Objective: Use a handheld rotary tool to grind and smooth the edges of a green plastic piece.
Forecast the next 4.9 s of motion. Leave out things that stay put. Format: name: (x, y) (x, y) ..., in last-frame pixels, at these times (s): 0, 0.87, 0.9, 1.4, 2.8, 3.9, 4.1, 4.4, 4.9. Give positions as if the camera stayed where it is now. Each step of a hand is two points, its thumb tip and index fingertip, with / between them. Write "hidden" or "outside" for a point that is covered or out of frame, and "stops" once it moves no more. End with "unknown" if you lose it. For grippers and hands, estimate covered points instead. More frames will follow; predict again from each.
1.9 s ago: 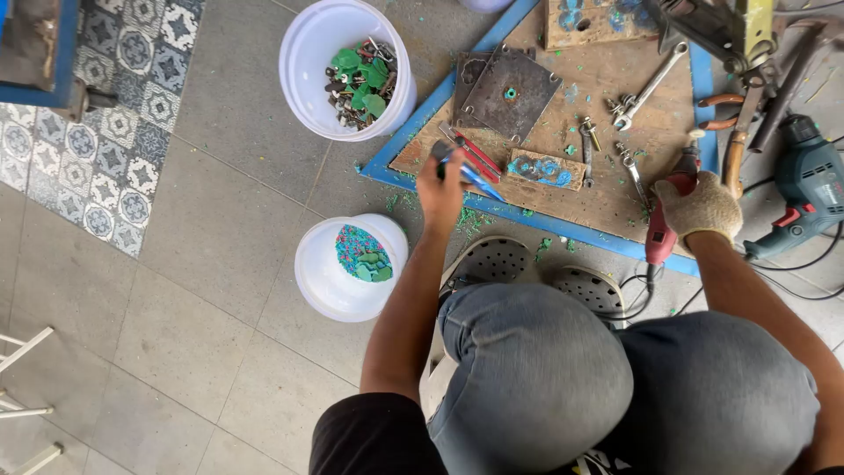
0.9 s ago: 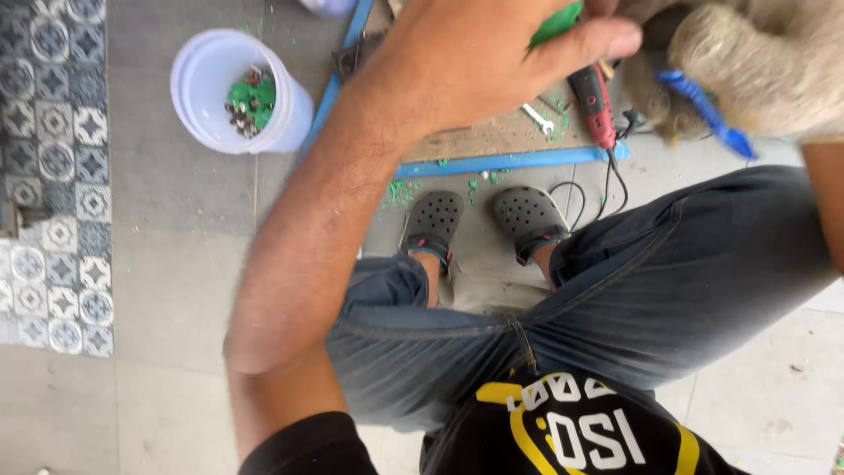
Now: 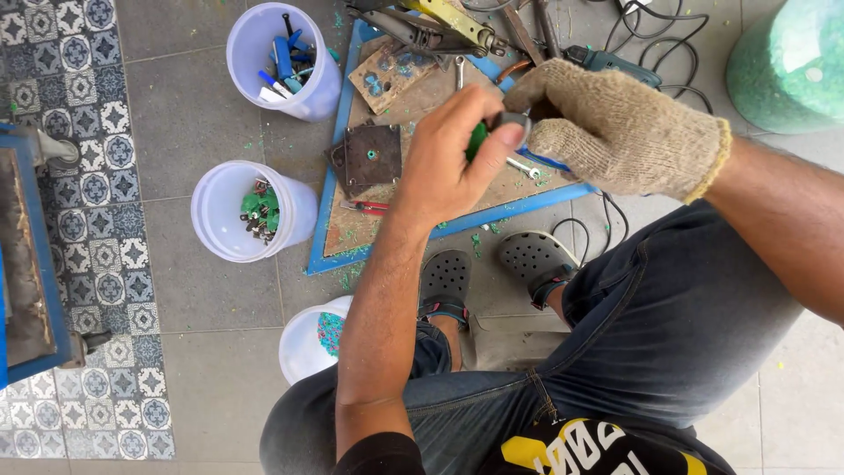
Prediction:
blue tube of polishing paste: (547, 156) (544, 118) (542, 119) (510, 114) (512, 112) (512, 113) (514, 106) (511, 126) (479, 124)
green flower-shaped plastic piece: (477, 137) (438, 130) (437, 131) (456, 121) (467, 111) (468, 111) (457, 123) (431, 167) (437, 217)
black tube cap: (512, 125) (445, 107) (443, 107) (412, 98) (431, 104) (432, 103) hidden hidden hidden
left hand: (527, 145)/(501, 128) (424, 78)/(447, 90) (419, 78)/(445, 91) (413, 82)/(439, 83) (440, 97)/(450, 91) (447, 96)/(452, 92) (416, 88)/(436, 87) (397, 139)/(416, 145) (416, 192)/(419, 197)
right hand: (529, 138)/(518, 109) (525, 152)/(519, 89) (525, 151)/(517, 88) (485, 146)/(490, 91) (494, 141)/(498, 90) (492, 140)/(498, 92) (492, 128)/(502, 86) (491, 94)/(503, 90) (482, 101)/(488, 107)

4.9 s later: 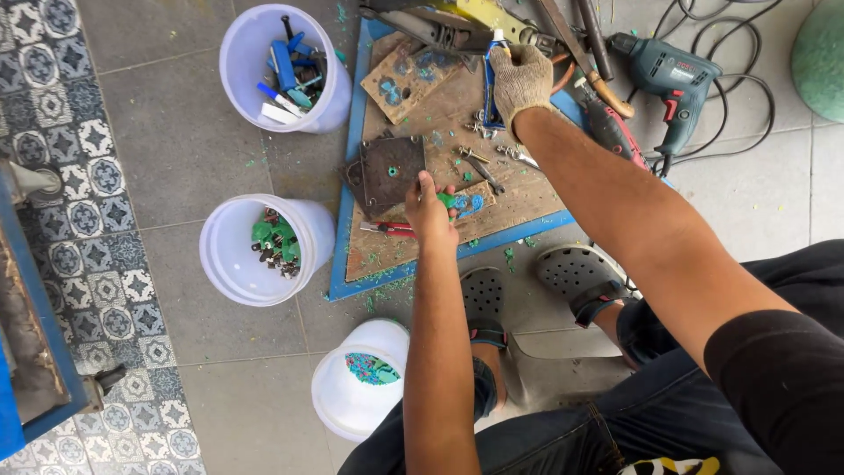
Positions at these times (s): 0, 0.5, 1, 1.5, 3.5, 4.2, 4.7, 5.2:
blue tube of polishing paste: (492, 82) (483, 82) (480, 85) (478, 88) hidden (448, 198) (419, 203) (387, 265)
green flower-shaped plastic piece: (450, 201) (445, 206) (441, 209) (437, 211) hidden hidden (466, 228) (484, 199)
left hand: (423, 176)/(427, 177) (423, 181)/(426, 182) (420, 183)/(422, 184) (416, 184)/(420, 187) (434, 137)/(422, 131) (414, 185)/(413, 196) (400, 222)/(394, 229) (388, 283)/(382, 296)
right hand: (495, 52)/(502, 57) (482, 53)/(482, 61) (481, 56)/(478, 64) (478, 56)/(473, 66) unknown

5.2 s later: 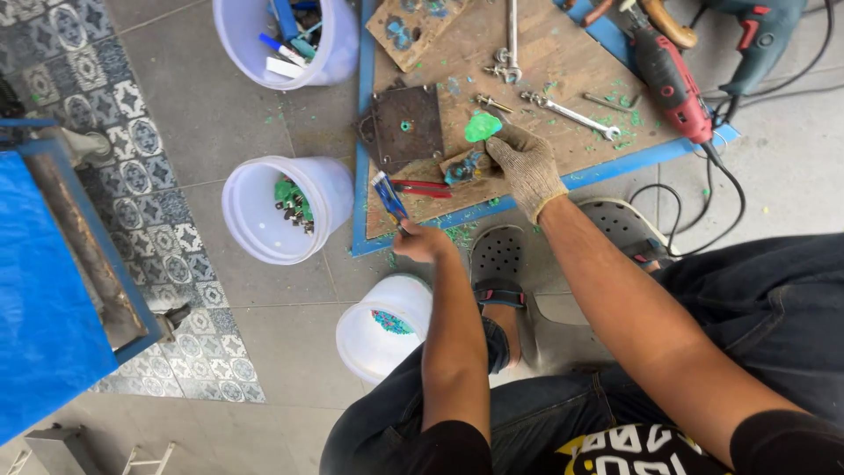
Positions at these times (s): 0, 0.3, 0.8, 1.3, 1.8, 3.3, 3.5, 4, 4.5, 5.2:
blue tube of polishing paste: (392, 202) (406, 215) (413, 208) stops
green flower-shaped plastic piece: (483, 127) (497, 110) (531, 85) (546, 75) (577, 18) (659, 90) (682, 78) outside outside (782, 32)
left hand: (404, 222)/(401, 234) (423, 164)/(400, 161) (499, 27)/outside (491, 24)/outside outside (564, 173)/(626, 129) (556, 150)/(623, 94) (475, 16)/outside outside (653, 69)/(769, 32)
right hand: (488, 141)/(481, 137) (501, 122)/(492, 116) (535, 100)/(527, 95) (547, 92)/(540, 84) (576, 33)/(561, 27) (690, 139)/(672, 96) (713, 123)/(687, 80) outside outside (801, 91)/(773, 46)

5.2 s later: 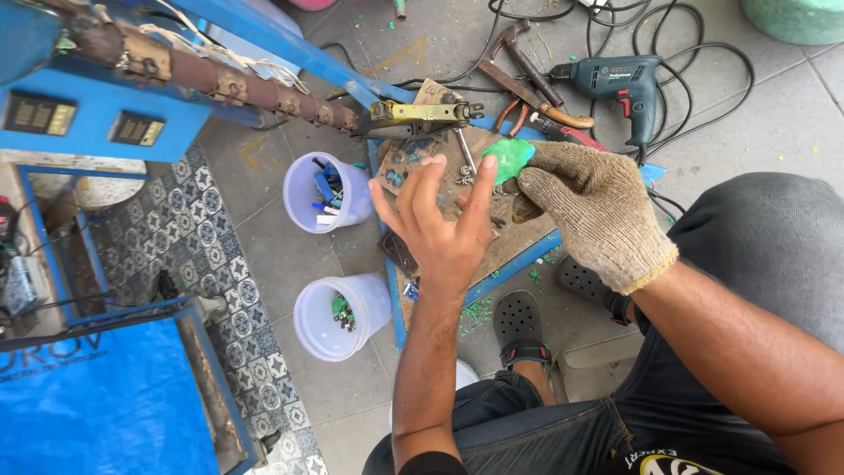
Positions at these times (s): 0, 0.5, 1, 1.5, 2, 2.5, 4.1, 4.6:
green flower-shaped plastic piece: (508, 158) (508, 163) (505, 180) (494, 180) (506, 172) (386, 239) (374, 283) (388, 221)
left hand: (463, 186)/(490, 160) (465, 201)/(489, 174) (472, 204)/(504, 178) (453, 214)/(503, 187) (487, 240)/(479, 211) (391, 254)/(398, 235) (387, 290)/(378, 281) (415, 229)/(411, 221)
right hand: (527, 180)/(516, 164) (526, 188)/(516, 175) (522, 194)/(513, 177) (521, 195)/(510, 176) (530, 188)/(513, 171) (427, 249)/(419, 235) unknown

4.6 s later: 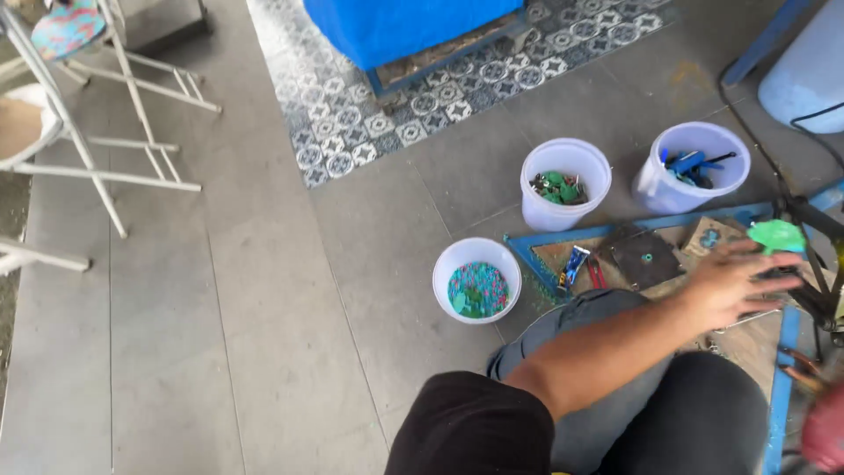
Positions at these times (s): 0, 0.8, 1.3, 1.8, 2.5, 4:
green flower-shaped plastic piece: (777, 237) (723, 228) (755, 222) (788, 218) (750, 229) (800, 272)
red and black rotary tool: hidden (717, 337) (734, 338) (741, 329) (700, 332) (747, 379)
left hand: (763, 270)/(769, 263) (717, 246)/(719, 232) (739, 245)/(743, 225) (771, 239)/(774, 221) (733, 254)/(740, 239) (779, 283)/(786, 262)

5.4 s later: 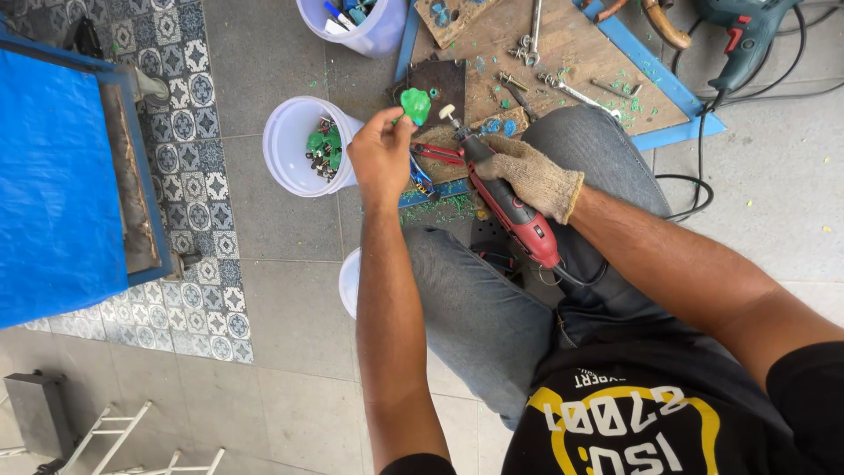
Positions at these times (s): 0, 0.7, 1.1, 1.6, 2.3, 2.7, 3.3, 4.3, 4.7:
green flower-shaped plastic piece: (415, 104) (429, 103) (425, 105) (426, 108) (426, 118) (428, 120) (425, 115) (419, 110) (412, 108)
right hand: (478, 164)/(464, 151) (466, 153)/(458, 144) (462, 154)/(457, 145) (461, 152)/(455, 147) (459, 150)/(455, 148) (458, 150)/(450, 149) (457, 152)/(449, 151) stops

